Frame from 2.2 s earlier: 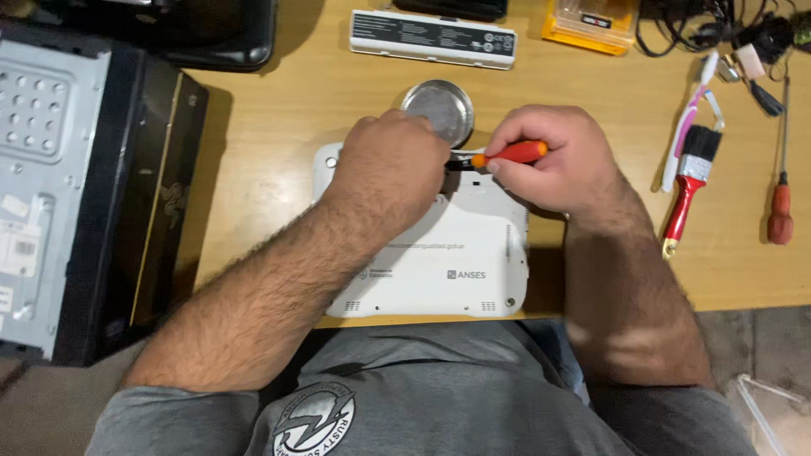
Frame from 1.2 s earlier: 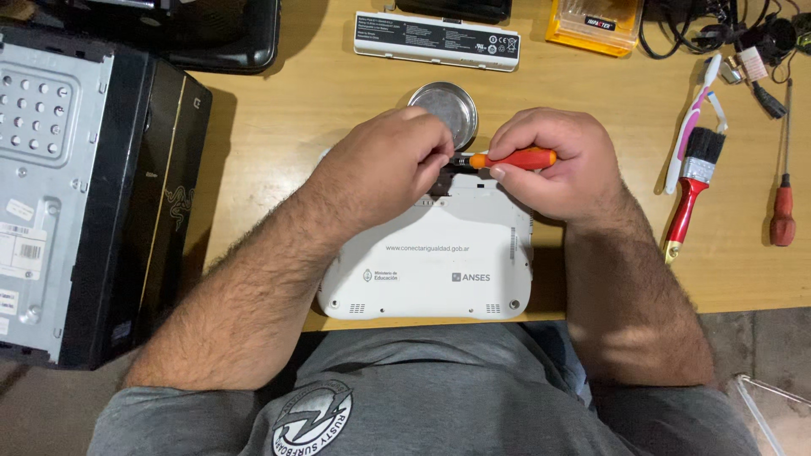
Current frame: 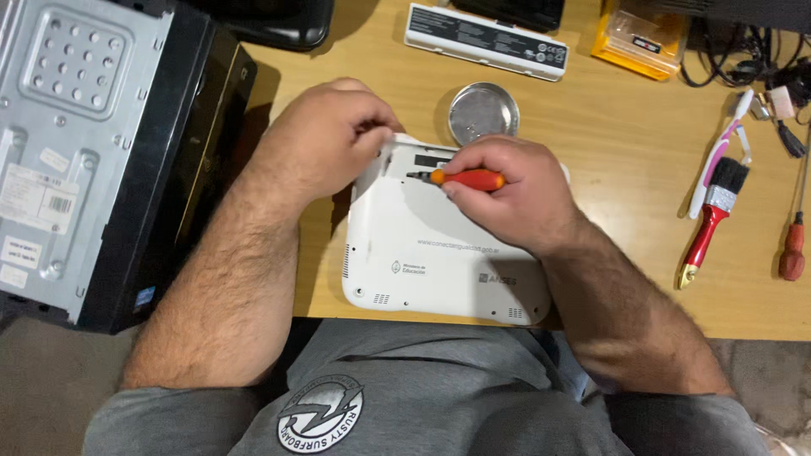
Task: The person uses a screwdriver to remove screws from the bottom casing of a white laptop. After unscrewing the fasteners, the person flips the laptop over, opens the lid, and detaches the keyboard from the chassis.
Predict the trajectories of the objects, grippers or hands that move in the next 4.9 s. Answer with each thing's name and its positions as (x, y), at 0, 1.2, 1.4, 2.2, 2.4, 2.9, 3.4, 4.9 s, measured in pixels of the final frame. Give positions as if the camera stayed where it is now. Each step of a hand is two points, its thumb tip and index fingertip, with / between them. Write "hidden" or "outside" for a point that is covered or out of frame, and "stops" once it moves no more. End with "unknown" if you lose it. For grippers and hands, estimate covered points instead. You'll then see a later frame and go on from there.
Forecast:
orange-handled screwdriver: (461, 179) (459, 185) (505, 175) (616, 214) (623, 224) stops
white laptop: (449, 231) (449, 234) (450, 234) (452, 230) (454, 232) (521, 268) (486, 383) (465, 266)
left hand: (388, 138)/(393, 135) (388, 155)/(399, 143) (390, 154)/(399, 141) (433, 157)/(439, 153) (433, 155)/(437, 152) (443, 159)/(448, 156) (456, 292)/(499, 241) (383, 355)/(381, 252)
right hand: (448, 189)/(453, 179) (452, 196)/(449, 185) (492, 182)/(497, 170) (604, 229)/(611, 218) (603, 235)/(624, 224) (544, 299)/(553, 250) (574, 300)/(574, 245) (529, 348)/(556, 258)

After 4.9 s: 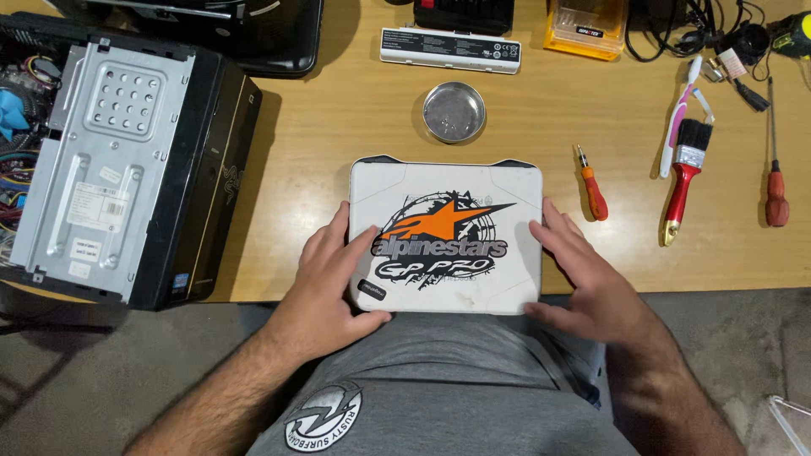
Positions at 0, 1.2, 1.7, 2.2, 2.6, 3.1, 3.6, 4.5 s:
white laptop: (446, 237) (456, 244) (451, 207) (459, 177) (455, 174) (448, 172) stops
left hand: (386, 329)/(374, 235) (357, 327)/(362, 245) (345, 85)/(330, 141) outside/(331, 71) (355, 113)/(339, 115) (382, 290)/(389, 200) (384, 276)/(394, 195) (370, 260)/(386, 197)
right hand: (523, 315)/(532, 226) (562, 336)/(552, 221) (516, 309)/(540, 222) (516, 310)/(534, 230) (514, 304)/(532, 229) (505, 296)/(511, 197) (501, 277)/(506, 196) (509, 282)/(514, 211)

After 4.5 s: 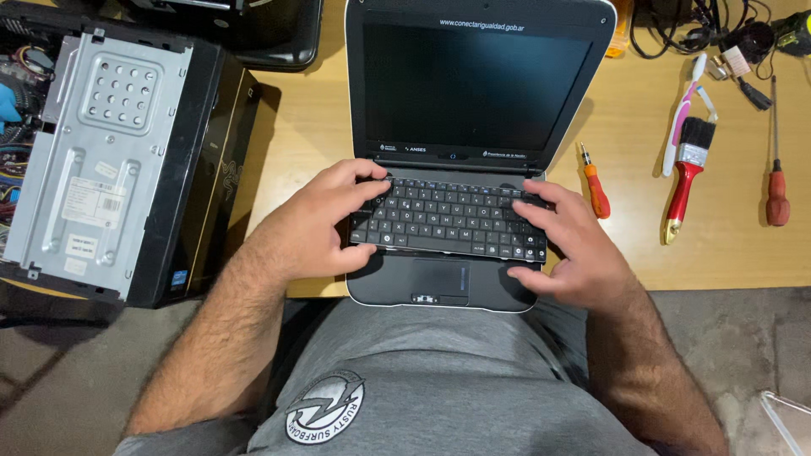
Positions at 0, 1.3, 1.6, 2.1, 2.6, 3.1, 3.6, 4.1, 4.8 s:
black laptop keyboard: (450, 220) (445, 188) (444, 189) (445, 188) (445, 188) (444, 186) (446, 186) (449, 187) (463, 227)
left hand: (372, 256)/(389, 193) (421, 231)/(414, 224) (420, 223)/(414, 220) (426, 219)/(420, 216) (425, 219)/(421, 218) (427, 221)/(423, 219) (429, 221)/(424, 221) (433, 219)/(429, 220) (421, 249)/(434, 236)
right hand: (511, 278)/(518, 208) (520, 223)/(520, 207) (522, 226)/(521, 209) (522, 229)/(521, 211) (523, 228)/(522, 210) (522, 231)/(522, 210) (522, 230)/(519, 208) (528, 221)/(522, 209) (558, 252)/(556, 246)

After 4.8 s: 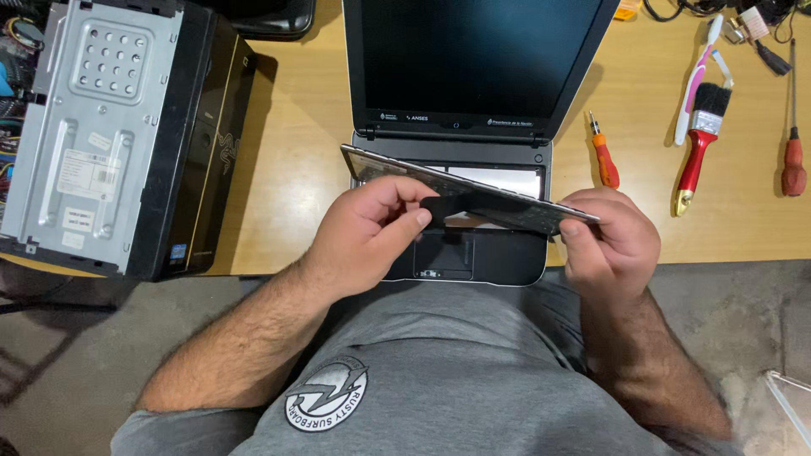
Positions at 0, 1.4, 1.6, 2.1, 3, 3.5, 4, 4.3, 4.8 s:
black laptop keyboard: (466, 196) (454, 240) (447, 221) (516, 270) (512, 256) (512, 255) (508, 254) (505, 253) (496, 256)
open black desktop computer case: (108, 137) (108, 137) (108, 137) (108, 137) (41, 144) (8, 146) outside outside outside
left hand: (423, 219)/(436, 206) (343, 232)/(361, 217) (345, 238)/(358, 229) (391, 273)/(404, 262) (173, 278)/(94, 210) (61, 307)/(6, 259) outside outside outside
right hand: (565, 221)/(562, 216) (577, 276)/(572, 250) (550, 250)/(564, 213) (569, 318)/(526, 217) (562, 265)/(554, 213) (563, 263)/(553, 218) (556, 263)/(540, 224) (552, 262)/(537, 228) (545, 263)/(520, 239)

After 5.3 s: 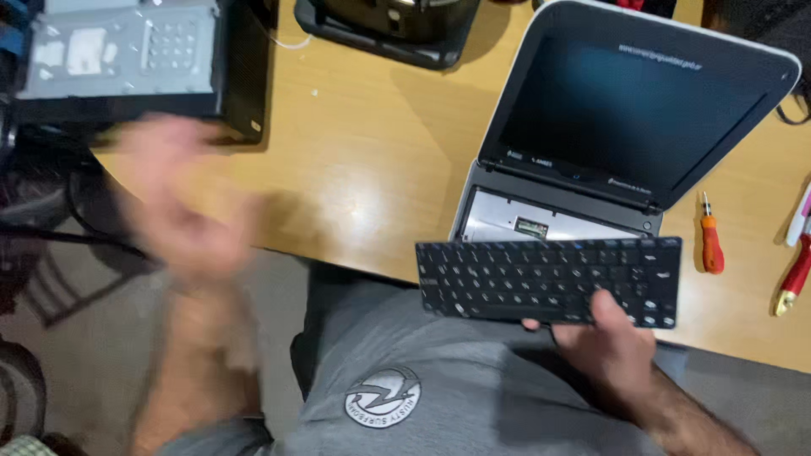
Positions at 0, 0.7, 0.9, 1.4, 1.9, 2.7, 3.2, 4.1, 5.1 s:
black laptop keyboard: (547, 281) (366, 141) (353, 113) (357, 105) stops
left hand: (269, 204)/(244, 192) (362, 185)/(389, 135) (341, 152)/(379, 112) (361, 156)/(378, 99) (484, 222)/(490, 206) (496, 224)/(509, 229) (503, 247)/(514, 226) (505, 256)/(511, 223) (527, 268)/(532, 227)
right hand: (598, 301)/(562, 266) (591, 348)/(570, 314) (607, 347)/(585, 316) (604, 349)/(590, 320) (700, 269)/(709, 264) (706, 262)/(717, 237) (571, 298)/(588, 269) (575, 292)/(589, 271) (617, 291)/(652, 250)

